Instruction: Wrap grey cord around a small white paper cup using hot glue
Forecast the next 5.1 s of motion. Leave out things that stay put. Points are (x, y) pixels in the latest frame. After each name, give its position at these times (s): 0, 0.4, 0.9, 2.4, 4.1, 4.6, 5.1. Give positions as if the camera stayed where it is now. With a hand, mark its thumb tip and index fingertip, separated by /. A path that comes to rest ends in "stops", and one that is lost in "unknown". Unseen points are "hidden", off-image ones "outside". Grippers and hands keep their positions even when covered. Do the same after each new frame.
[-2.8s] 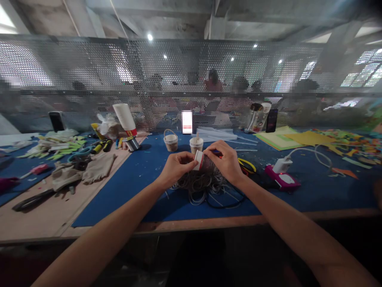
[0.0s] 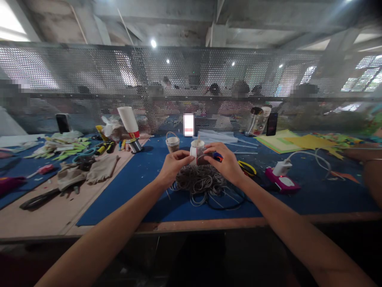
white paper cup wrapped in grey cord: (200, 156) (200, 157) (201, 159) (199, 155) (194, 150) (194, 149) (190, 149)
blue hot glue gun: (218, 156) (218, 156) (218, 156) (218, 156) (225, 129) (220, 141) (211, 149)
left hand: (195, 157)/(194, 157) (197, 159)/(195, 158) (200, 163)/(198, 162) (194, 157)/(193, 157) (189, 153)/(188, 153) (190, 154)/(188, 151) (188, 152)/(187, 150)
right hand: (207, 157)/(204, 154) (206, 157)/(205, 157) (207, 156)/(205, 157) (214, 150)/(209, 156) (226, 140)/(226, 138) (215, 149)/(214, 151) (207, 157)/(209, 156)

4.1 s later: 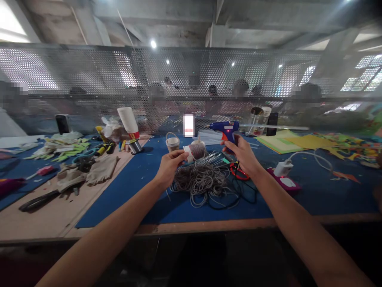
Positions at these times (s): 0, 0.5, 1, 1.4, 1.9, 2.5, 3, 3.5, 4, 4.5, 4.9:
blue hot glue gun: (226, 129) (221, 142) (212, 150) (210, 153) (210, 153) (210, 153) (210, 153) (210, 153) (210, 153) (213, 150) (223, 141)
right hand: (227, 141)/(227, 138) (215, 150)/(215, 151) (208, 158)/(209, 157) (207, 160)/(208, 156) (207, 160)/(209, 156) (207, 160)/(209, 156) (207, 160)/(209, 156) (208, 160)/(209, 157) (208, 160)/(210, 157) (209, 158)/(211, 157) (218, 147)/(222, 154)

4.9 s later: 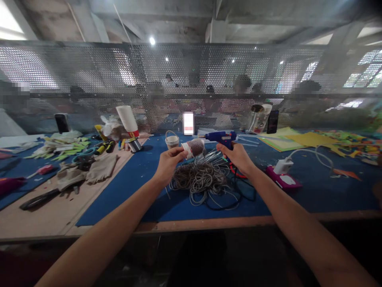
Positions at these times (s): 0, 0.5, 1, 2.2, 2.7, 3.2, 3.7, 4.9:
white paper cup wrapped in grey cord: (193, 148) (194, 149) (195, 149) (198, 152) (198, 156) (201, 157) (203, 159) (205, 160)
blue hot glue gun: (223, 139) (229, 147) (232, 150) (237, 155) stops
left hand: (188, 152)/(188, 149) (189, 153)/(189, 151) (190, 153)/(190, 151) (193, 155)/(192, 152) (197, 158)/(195, 156) (200, 161)/(199, 159) (201, 164)/(200, 162) (200, 166)/(201, 165)
right hand: (218, 145)/(221, 153) (225, 150)/(228, 156) (228, 149)/(236, 156) (207, 158)/(205, 156) (208, 155)/(206, 155) (207, 155)/(205, 156) (207, 155)/(205, 154) (209, 152)/(209, 153)

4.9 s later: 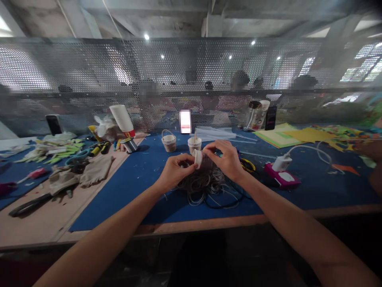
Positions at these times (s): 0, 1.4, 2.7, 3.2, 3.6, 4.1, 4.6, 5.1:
white paper cup wrapped in grey cord: (202, 159) (203, 160) (196, 155) (196, 154) (201, 151) (197, 155) (196, 153) (196, 152)
left hand: (197, 165)/(198, 165) (199, 165)/(198, 163) (187, 152)/(189, 154) (187, 153)/(189, 152) (184, 150)/(188, 154) (187, 153)/(190, 153) (187, 154)/(187, 157) (188, 154)/(188, 157)
right hand: (205, 151)/(205, 152) (207, 149)/(206, 151) (205, 152)/(202, 144) (205, 152)/(203, 144) (212, 143)/(207, 145) (207, 152)/(204, 146) (225, 142)/(226, 141) (232, 153)/(238, 155)

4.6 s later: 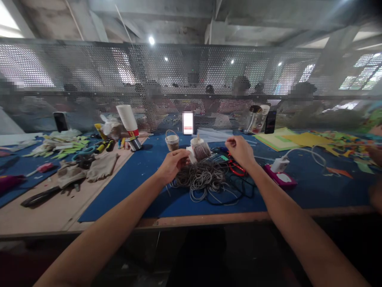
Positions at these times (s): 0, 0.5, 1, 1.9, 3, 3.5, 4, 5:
white paper cup wrapped in grey cord: (199, 152) (199, 152) (197, 150) (196, 148) (200, 151) (200, 152) (192, 146) (188, 144)
blue hot glue gun: (230, 152) (230, 152) (229, 153) (225, 128) (229, 130) (220, 135) (222, 134) (213, 144)
left hand: (191, 153)/(191, 156) (192, 153)/(191, 156) (191, 152)/(191, 155) (191, 151)/(191, 154) (195, 155)/(196, 157) (199, 158)/(199, 159) (188, 149)/(187, 151) (186, 148)/(186, 152)
right hand: (227, 143)/(227, 142) (232, 154)/(238, 156) (227, 149)/(232, 155) (227, 136)/(228, 139) (216, 150)/(217, 150) (208, 152)/(210, 149) (211, 151)/(211, 150) (205, 155)/(205, 158)

